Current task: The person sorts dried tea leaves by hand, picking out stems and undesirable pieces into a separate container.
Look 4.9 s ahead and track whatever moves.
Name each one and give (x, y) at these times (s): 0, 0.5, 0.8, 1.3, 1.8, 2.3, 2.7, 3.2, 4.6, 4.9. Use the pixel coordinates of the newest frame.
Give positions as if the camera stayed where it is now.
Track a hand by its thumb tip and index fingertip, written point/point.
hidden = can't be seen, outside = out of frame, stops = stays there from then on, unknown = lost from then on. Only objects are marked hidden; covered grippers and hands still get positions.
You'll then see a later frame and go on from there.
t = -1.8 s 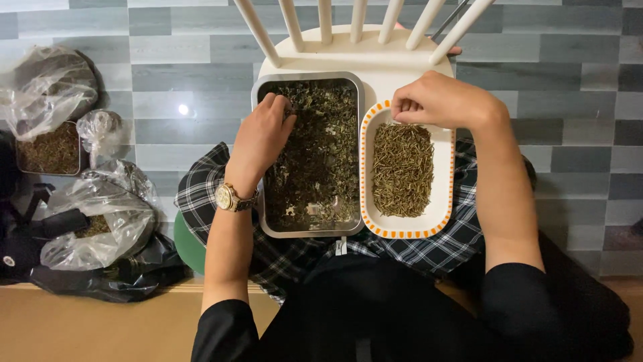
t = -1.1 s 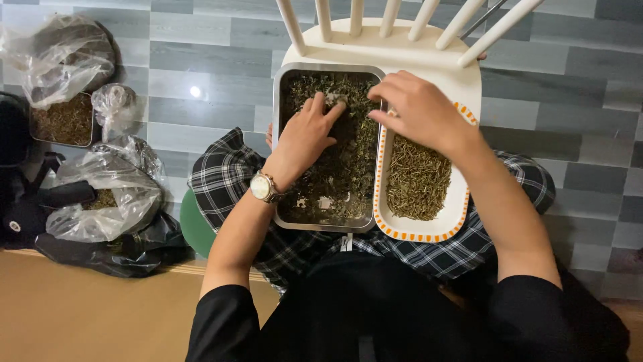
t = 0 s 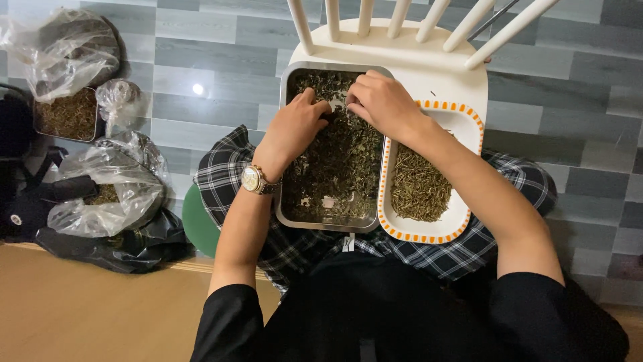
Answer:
left hand: (324, 125)/(326, 112) (323, 115)/(323, 113) (325, 112)/(323, 112) (332, 133)/(331, 126) (339, 164)/(337, 160) (343, 173)/(342, 167) (348, 183)/(347, 176) (348, 175)/(351, 163) (359, 198)/(358, 194) (365, 206)/(360, 201)
right hand: (350, 108)/(355, 102) (349, 101)/(353, 100) (356, 107)/(355, 105) (361, 160)/(360, 154) (419, 186)/(427, 185) (428, 190)/(433, 185) (433, 189)/(436, 179) (425, 195)/(428, 189) (361, 198)/(370, 189) (364, 201)/(370, 196)

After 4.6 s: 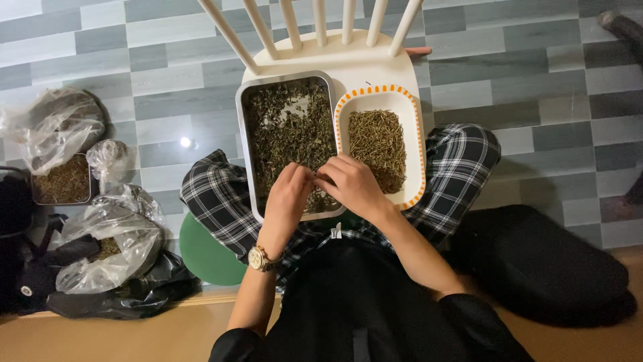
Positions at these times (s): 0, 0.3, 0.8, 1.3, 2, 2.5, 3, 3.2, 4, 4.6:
left hand: (312, 182)/(309, 178) (317, 187)/(312, 183) (317, 199)/(295, 163) (341, 198)/(331, 163) (299, 175)/(287, 161) (299, 166)/(287, 155) (293, 163)/(291, 157) (295, 162)/(291, 160) (327, 203)/(321, 195) (286, 160)/(278, 152)
right hand: (317, 183)/(323, 173) (320, 186)/(324, 179) (373, 170)/(374, 168) (388, 166)/(390, 161) (384, 166)/(387, 164) (382, 168)/(386, 165) (379, 170)/(382, 166) (378, 170)/(382, 166) (327, 198)/(331, 190) (377, 170)/(384, 159)

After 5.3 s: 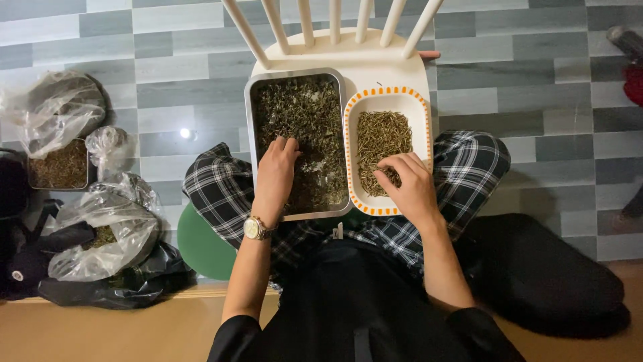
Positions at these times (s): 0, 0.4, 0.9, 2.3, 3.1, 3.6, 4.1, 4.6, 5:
dried tea stem: hidden (297, 150) (322, 172) hidden hidden hidden hidden hidden hidden
left hand: (298, 153)/(293, 149) (296, 161)/(295, 156) (313, 178)/(316, 168) (341, 192)/(337, 188) (308, 156)/(303, 148) (308, 154)/(301, 151) (333, 161)/(332, 135) (311, 145)/(316, 127) (304, 140)/(300, 138)
right hand: (376, 173)/(381, 166) (354, 182)/(359, 176) (329, 184)/(328, 171) (359, 184)/(361, 180) (391, 171)/(396, 167) stops

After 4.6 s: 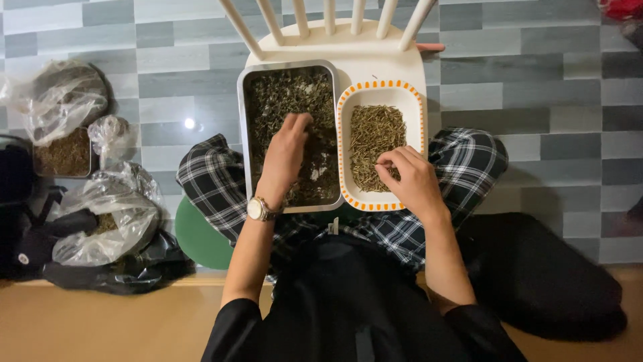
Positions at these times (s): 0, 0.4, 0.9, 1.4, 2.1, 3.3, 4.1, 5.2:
left hand: (305, 137)/(310, 118) (298, 131)/(294, 129) (308, 143)/(304, 139) (316, 166)/(314, 163) (297, 138)/(294, 136) (335, 189)/(334, 182) (350, 178)/(346, 169) (310, 123)/(311, 119)
right hand: (378, 167)/(383, 163) (381, 166)/(385, 162) (380, 167)/(384, 162) (349, 175)/(353, 172) (350, 168)/(355, 166) (342, 184)/(346, 175) (360, 176)/(363, 170) (371, 168)/(374, 163)

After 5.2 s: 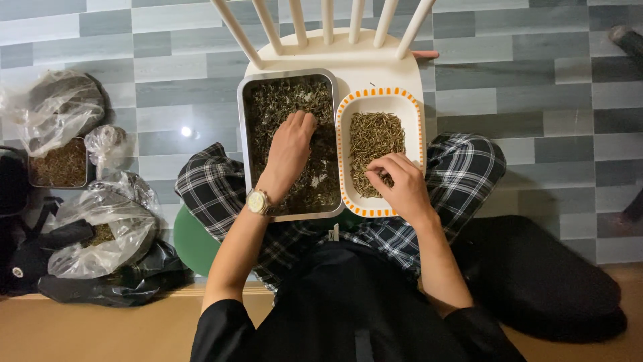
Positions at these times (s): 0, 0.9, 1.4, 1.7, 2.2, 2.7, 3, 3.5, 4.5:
dried tea stem: hidden hidden (333, 169) (338, 182) (358, 175) hidden hidden hidden hidden
left hand: (308, 130)/(308, 127) (320, 161)/(319, 157) (328, 172)/(326, 168) (333, 184)/(329, 180) (307, 168)/(298, 168) (314, 119)/(304, 109) (308, 121)/(305, 111) (299, 130)/(294, 124) (309, 147)/(312, 136)
right hand: (368, 174)/(371, 170) (358, 178)/(362, 173) (348, 183)/(352, 175) (340, 187)/(345, 180) (360, 178)/(361, 173) (369, 173)/(370, 164) stops

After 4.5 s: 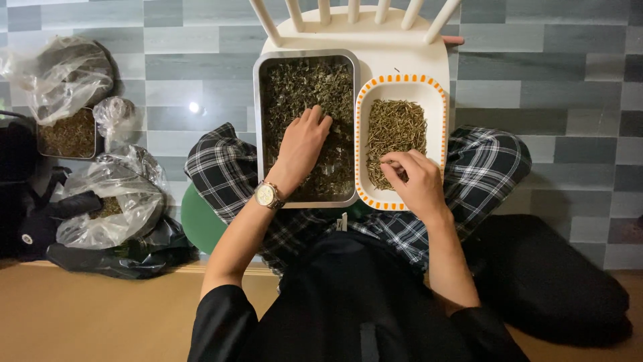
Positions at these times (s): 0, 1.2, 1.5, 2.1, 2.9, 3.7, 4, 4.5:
dried tea stem: hidden hidden hidden hidden hidden hidden (337, 151) (356, 164)
left hand: (321, 134)/(325, 123) (357, 177)/(348, 176) (359, 168)/(351, 165) (343, 123)/(338, 110) (341, 118)/(342, 107) (332, 132)/(323, 128) (336, 151)/(332, 150) (356, 171)/(348, 168)
right hand: (383, 167)/(384, 159) (356, 181)/(360, 172) (371, 177)/(374, 174) (386, 168)/(391, 164) (387, 168)/(390, 164) (384, 169)/(387, 165) (376, 169)/(381, 167) (356, 169)/(362, 165)

